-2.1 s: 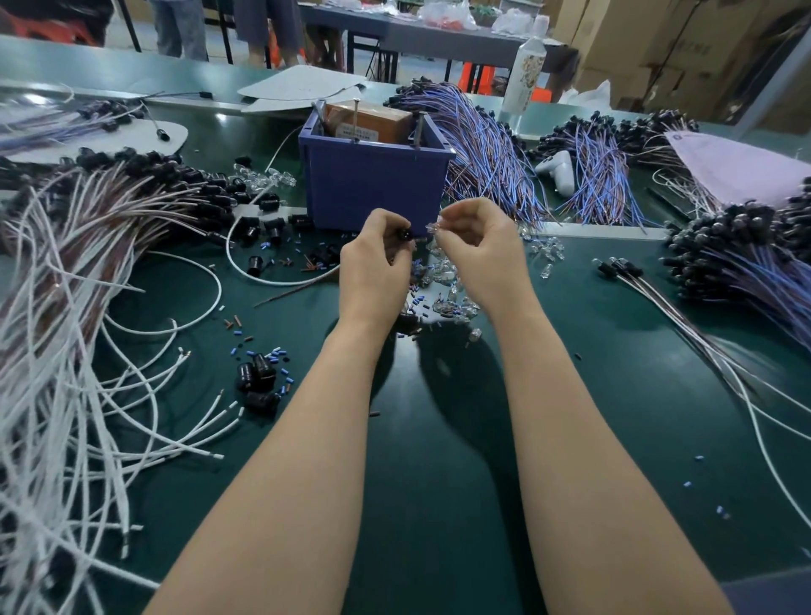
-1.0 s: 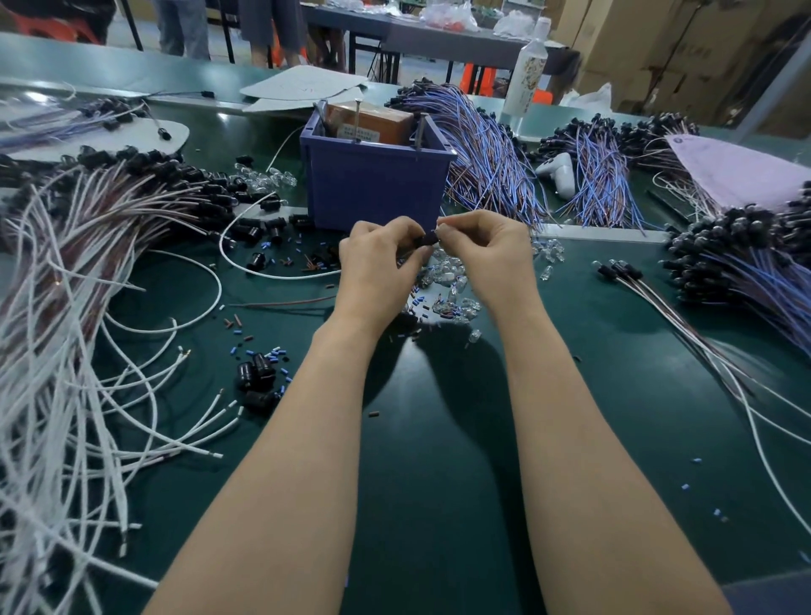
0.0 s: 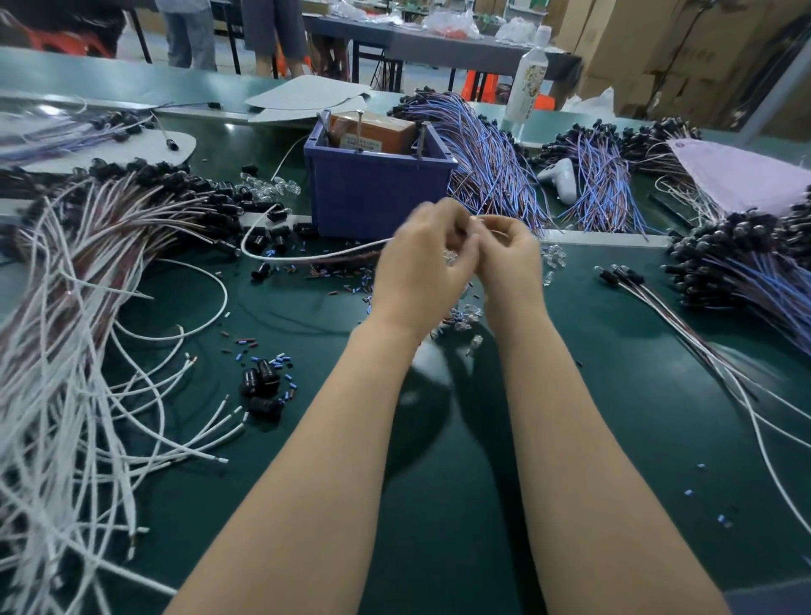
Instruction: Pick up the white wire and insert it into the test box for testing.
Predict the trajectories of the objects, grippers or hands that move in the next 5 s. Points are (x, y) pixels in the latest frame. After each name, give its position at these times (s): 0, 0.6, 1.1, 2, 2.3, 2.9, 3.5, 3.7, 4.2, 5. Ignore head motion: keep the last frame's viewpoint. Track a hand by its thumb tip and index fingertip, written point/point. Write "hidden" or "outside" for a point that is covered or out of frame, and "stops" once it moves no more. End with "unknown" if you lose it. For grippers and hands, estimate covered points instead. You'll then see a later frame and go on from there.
white and brown wire with black socket: (348, 251) (402, 227) (397, 287) (418, 325) (415, 331) stops
left hand: (476, 233)/(469, 238) (345, 200)/(371, 213) (334, 162)/(363, 185) (332, 186)/(345, 180) (329, 189)/(341, 181) (332, 192)/(343, 183) (342, 191)/(351, 183) (335, 194)/(344, 185) (344, 189)/(355, 180) (346, 188)/(358, 179)
right hand: (467, 223)/(473, 222) (562, 269)/(558, 265) (414, 285)/(415, 284) (446, 213)/(447, 193) (441, 212)/(439, 193) (434, 208)/(427, 188) stops

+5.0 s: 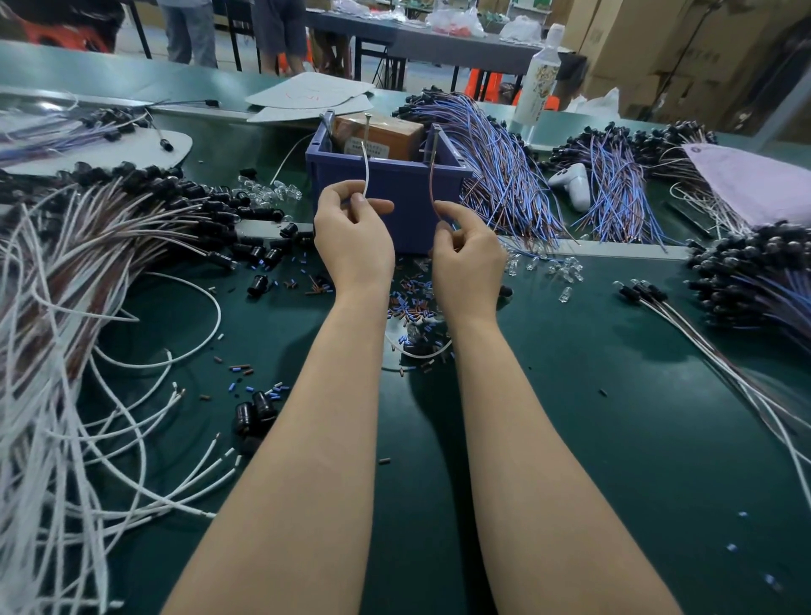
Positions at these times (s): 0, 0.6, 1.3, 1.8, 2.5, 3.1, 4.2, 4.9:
white and brown wire with black socket: (426, 356) (397, 330) (336, 300) (303, 337) (296, 340) (299, 338) (313, 322) (318, 333)
small clear bulb: hidden hidden (475, 255) (459, 267) hidden hidden hidden hidden
small clear bulb: hidden hidden hidden hidden hidden hidden (447, 259) (467, 263)
left hand: (351, 198)/(365, 188) (276, 196)/(255, 180) (468, 246)/(469, 234) (450, 268)/(451, 276) (404, 246)/(419, 244) (416, 266)/(420, 265) (430, 270)/(439, 256) (455, 274)/(457, 261)
right hand: (444, 222)/(435, 197) (506, 284)/(499, 267) (478, 260)/(479, 253) (456, 260)/(454, 268) (496, 290)/(479, 278) (465, 294)/(471, 296) (453, 247)/(452, 252) (470, 249)/(466, 258)

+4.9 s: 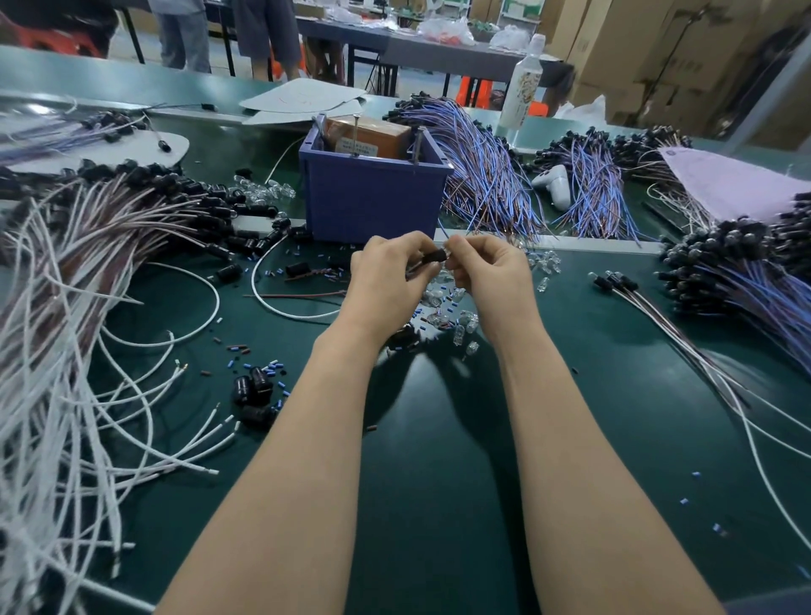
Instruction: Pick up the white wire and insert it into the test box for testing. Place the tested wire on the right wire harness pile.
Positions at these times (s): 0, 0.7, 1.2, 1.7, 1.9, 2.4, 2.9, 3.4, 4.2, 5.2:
white and brown wire with black socket: (310, 317) (312, 316) (376, 246) (407, 212) (409, 206) (399, 271) (398, 303) (418, 328) (415, 312) (547, 431)
small clear bulb: (449, 252) hidden hidden hidden hidden (527, 320) (508, 291) (504, 283) (499, 270) (540, 198)
left hand: (438, 262)/(439, 251) (431, 255)/(434, 241) (424, 220)/(450, 256) (387, 182)/(411, 203) (398, 182)/(421, 202) (319, 132)/(360, 157) (314, 187)/(338, 194) (346, 215)/(361, 224) (353, 202)/(373, 210) (538, 234)/(560, 259)
right hand: (451, 239)/(447, 247) (438, 241)/(427, 245) (510, 237)/(500, 247) (512, 232)/(500, 240) (422, 201)/(400, 233) (452, 217)/(434, 212) (449, 214)/(442, 197) (442, 214)/(441, 187) (431, 205)/(423, 196) (546, 262)/(542, 261)

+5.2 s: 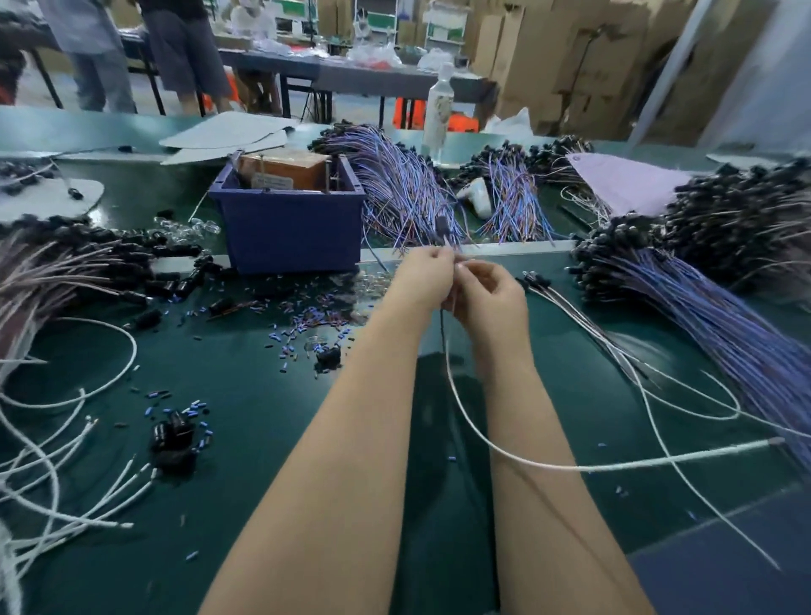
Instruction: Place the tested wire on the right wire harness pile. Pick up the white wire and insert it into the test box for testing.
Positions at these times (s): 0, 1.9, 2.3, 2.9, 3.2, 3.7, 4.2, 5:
white and brown wire with black socket: hidden hidden outside (217, 251) (261, 267) (285, 276) (323, 273) (369, 285)
left hand: (444, 248)/(468, 268) (7, 266)/(4, 248) outside (281, 232)/(300, 240) (295, 257)/(309, 258) (304, 268)/(315, 276) (251, 263)/(261, 269) (213, 264)/(225, 266)
right hand: (455, 272)/(451, 272) (102, 303)/(95, 279) unknown

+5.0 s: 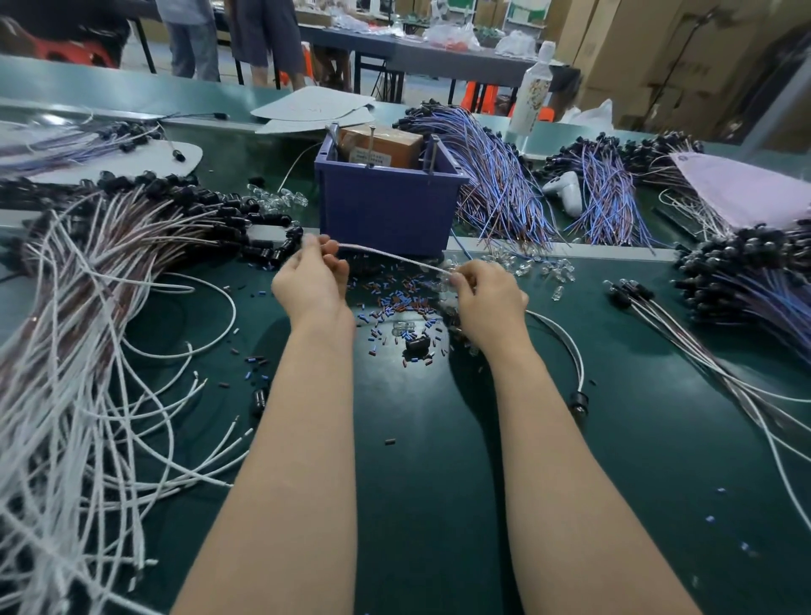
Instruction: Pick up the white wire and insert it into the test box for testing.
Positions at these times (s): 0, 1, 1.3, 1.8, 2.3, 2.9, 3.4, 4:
white and brown wire with black socket: (463, 275) (469, 260) (484, 245) (443, 313) (431, 337) (422, 291) (415, 282) (418, 281)
left hand: (312, 237)/(326, 240) (309, 233)/(308, 216) (332, 229)/(306, 205) (332, 228)/(362, 230) (318, 248)/(335, 235) (334, 209)/(340, 197) (382, 214)/(384, 188) (383, 219)/(388, 192)
right hand: (459, 270)/(454, 276) (462, 255)/(454, 263) (477, 239)/(471, 242) (471, 314)/(485, 314) (470, 320)/(474, 325) (497, 220)/(495, 205) (453, 227)/(451, 198) (449, 227)/(438, 196)

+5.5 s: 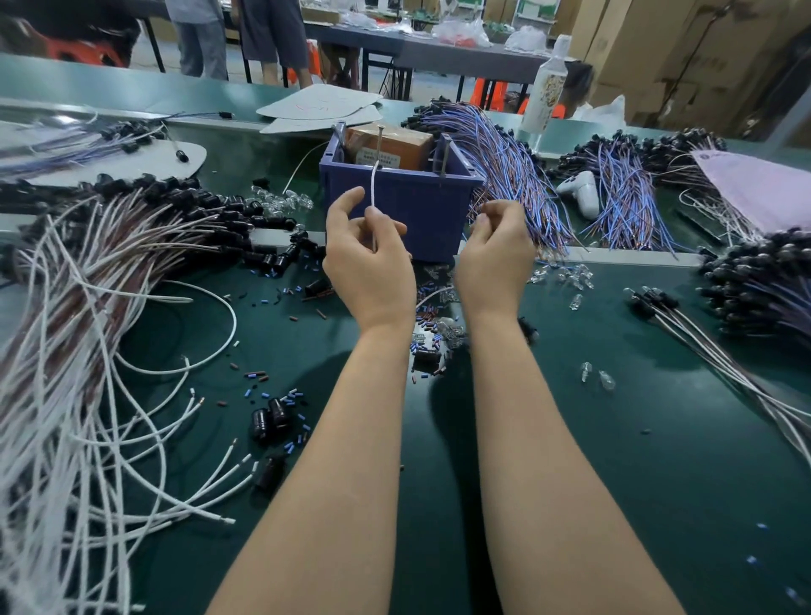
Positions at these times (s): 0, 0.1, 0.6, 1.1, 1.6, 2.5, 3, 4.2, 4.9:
white and brown wire with black socket: (435, 293) (434, 294) (438, 296) (435, 290) (437, 289) (437, 289) (437, 290) (436, 288) (371, 321)
left hand: (365, 209)/(360, 191) (363, 208)/(359, 191) (384, 215)/(382, 193) (390, 215)/(391, 193) (394, 215)/(394, 190) (396, 215)/(398, 192) (393, 216)/(396, 193) (394, 218)/(397, 195) (433, 181)/(444, 173)
right hand: (486, 217)/(483, 210) (474, 225)/(468, 219) (471, 229)/(466, 202) (464, 228)/(451, 190) (468, 224)/(461, 192) (476, 229)/(465, 193) (477, 232)/(468, 197) (469, 228)/(458, 196) (484, 296)/(492, 300)

